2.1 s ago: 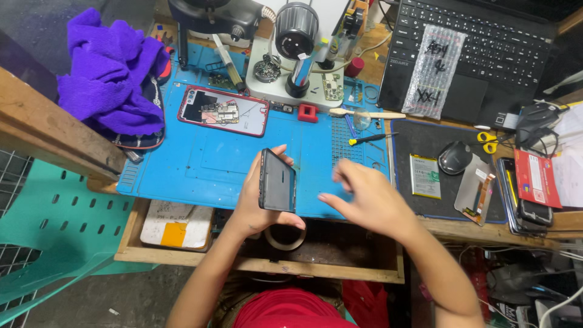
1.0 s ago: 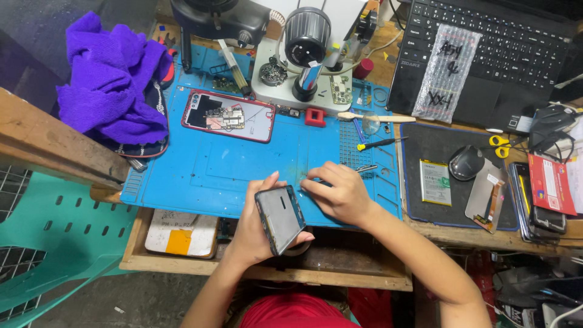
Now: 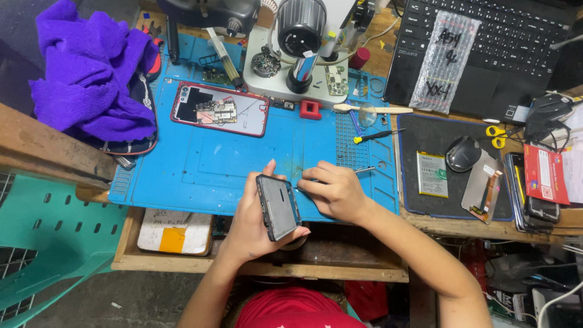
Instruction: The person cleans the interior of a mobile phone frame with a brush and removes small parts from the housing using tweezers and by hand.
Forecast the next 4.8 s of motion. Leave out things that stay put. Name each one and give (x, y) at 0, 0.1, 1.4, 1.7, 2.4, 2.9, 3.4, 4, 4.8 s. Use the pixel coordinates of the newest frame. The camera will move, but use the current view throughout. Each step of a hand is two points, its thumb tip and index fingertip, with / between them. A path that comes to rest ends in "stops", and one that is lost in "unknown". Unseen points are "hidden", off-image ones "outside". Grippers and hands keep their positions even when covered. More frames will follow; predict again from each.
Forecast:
slim silver metal tool: (360, 171) (360, 173) (360, 175) (361, 184) stops
left hand: (308, 234)/(285, 183) (308, 235)/(283, 180) (309, 237)/(279, 168) (308, 236)/(283, 175) (303, 236)/(280, 182) (303, 235)/(276, 178) (302, 233)/(279, 184) (302, 235)/(277, 180) (302, 233)/(276, 179)
right hand: (307, 190)/(301, 185) (307, 191)/(301, 185) (308, 195)/(300, 186) (310, 207)/(301, 199) (309, 204)/(304, 198) stops

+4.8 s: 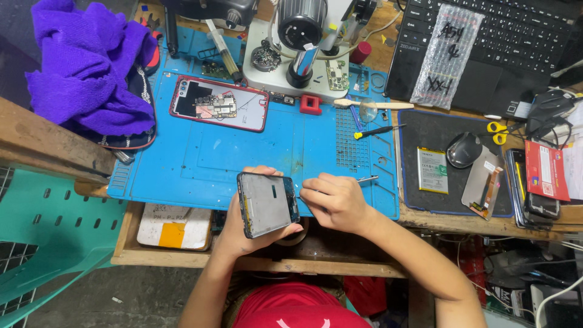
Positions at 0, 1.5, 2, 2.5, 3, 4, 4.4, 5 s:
black and gray phone frame: (267, 203) (266, 204) (266, 203) (265, 204) (265, 207) (270, 250) (266, 253) (245, 248)
slim silver metal tool: (363, 180) (361, 178) (363, 182) (362, 181) (362, 181) (375, 191) (371, 194) (338, 223)
left hand: (302, 230)/(276, 175) (301, 227)/(281, 181) (299, 227)/(281, 181) (300, 227)/(280, 182) (300, 229)/(279, 182) (311, 253)/(275, 229) (310, 254)/(271, 231) (298, 249)/(243, 220)
right hand: (307, 199)/(303, 195) (307, 199)/(303, 196) (307, 197)/(303, 193) (306, 198)/(301, 194) (305, 199)/(302, 194) (328, 205)/(324, 198) (324, 206)/(321, 200) (328, 212)/(327, 210)

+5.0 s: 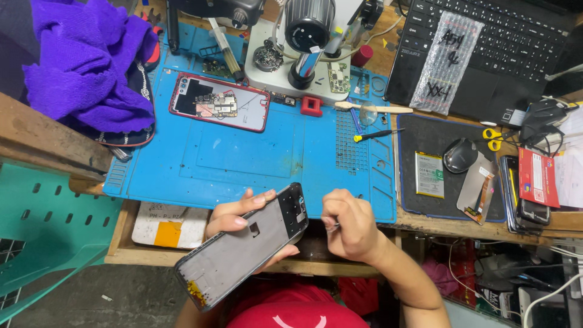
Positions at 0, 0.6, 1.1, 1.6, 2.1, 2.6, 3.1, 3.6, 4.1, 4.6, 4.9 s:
black and gray phone frame: (244, 247) (248, 251) (250, 251) (263, 267) (259, 215) (269, 203) (271, 199) (268, 196) stops
slim silver metal tool: (337, 224) (346, 223) (358, 218) (356, 225) (373, 195) (376, 178) (371, 177) (372, 179) (372, 182) stops
left hand: (297, 249)/(244, 219) (302, 261)/(249, 223) (302, 272)/(253, 220) (319, 274)/(266, 240) (302, 248)/(266, 180) (304, 223)/(278, 174) (306, 224)/(284, 176) (303, 221)/(275, 169) (298, 222)/(273, 168) stops
right hand: (327, 213)/(327, 210) (317, 214)/(331, 214) (326, 219)/(321, 208) (330, 213)/(328, 213) (380, 191)/(378, 184) (316, 182)/(314, 177) (312, 188)/(309, 184) stops

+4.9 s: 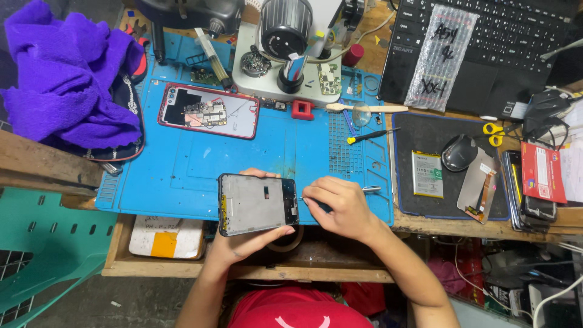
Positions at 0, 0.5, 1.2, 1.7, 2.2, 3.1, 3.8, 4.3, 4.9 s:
black and gray phone frame: (258, 203) (257, 203) (257, 205) (258, 206) (263, 205) (325, 216) (321, 230) (275, 202) (271, 210)
slim silver metal tool: (366, 190) (365, 189) (365, 192) (367, 191) (375, 195) hidden (411, 207) (373, 202) (354, 194)
left hand: (291, 230)/(265, 177) (290, 230)/(263, 177) (289, 231)/(263, 179) (292, 231)/(269, 181) (295, 232)/(267, 180) (357, 274)/(333, 180) (328, 278)/(341, 196) (270, 206)/(284, 207) (265, 213)/(280, 191)
right hand: (307, 199)/(306, 193) (307, 201)/(303, 195) (305, 201)/(303, 194) (307, 199)/(304, 194) (314, 190)/(314, 186) (383, 200)/(378, 212) (440, 206)/(435, 185) (306, 201)/(308, 195) (292, 199)/(290, 192)

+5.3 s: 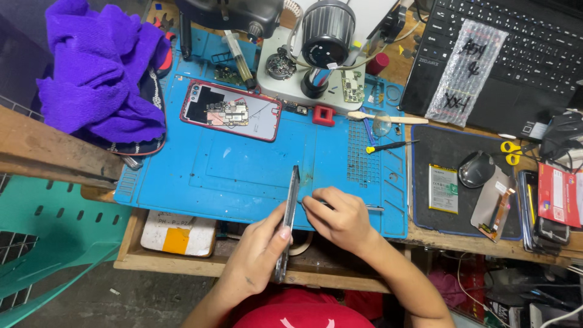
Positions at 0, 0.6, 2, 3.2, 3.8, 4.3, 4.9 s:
black and gray phone frame: (289, 221) (289, 223) (292, 223) (292, 223) (289, 224) (288, 225) (294, 202)
slim silver metal tool: (370, 209) (370, 208) (372, 205) (370, 204) (369, 212) (368, 215) (395, 205)
left hand: (287, 228)/(293, 198) (290, 231)/(291, 199) (292, 234)/(294, 201) (292, 232)/(295, 200) (289, 231)/(294, 202) (291, 232)/(291, 202) (303, 261)/(287, 176)
right hand: (307, 206)/(306, 199) (306, 209)/(305, 200) (305, 202)/(305, 197) (306, 207)/(305, 202) (304, 221)/(303, 216) (303, 225)/(303, 220) (327, 212)/(325, 202)

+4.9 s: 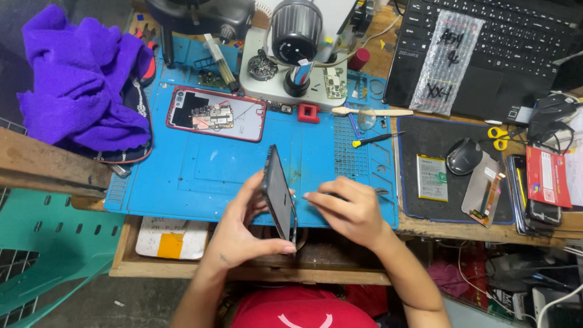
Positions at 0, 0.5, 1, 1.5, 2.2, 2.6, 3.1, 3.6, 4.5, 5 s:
black and gray phone frame: (280, 196) (286, 187) stops
slim silver metal tool: (378, 191) (370, 187) (373, 186) (367, 191) (367, 194) (367, 195) (366, 208) (365, 198) (366, 200) (365, 211)
left hand: (291, 252)/(272, 171) (293, 237)/(278, 158) stops
right hand: (314, 203)/(310, 193) (308, 199)/(301, 186) (308, 195)/(305, 186) (304, 202)/(299, 189) (305, 201)/(299, 191) (306, 205)/(299, 191) (306, 224)/(300, 208) (306, 208)/(298, 194) (305, 208)/(298, 195) (305, 226)/(299, 211)

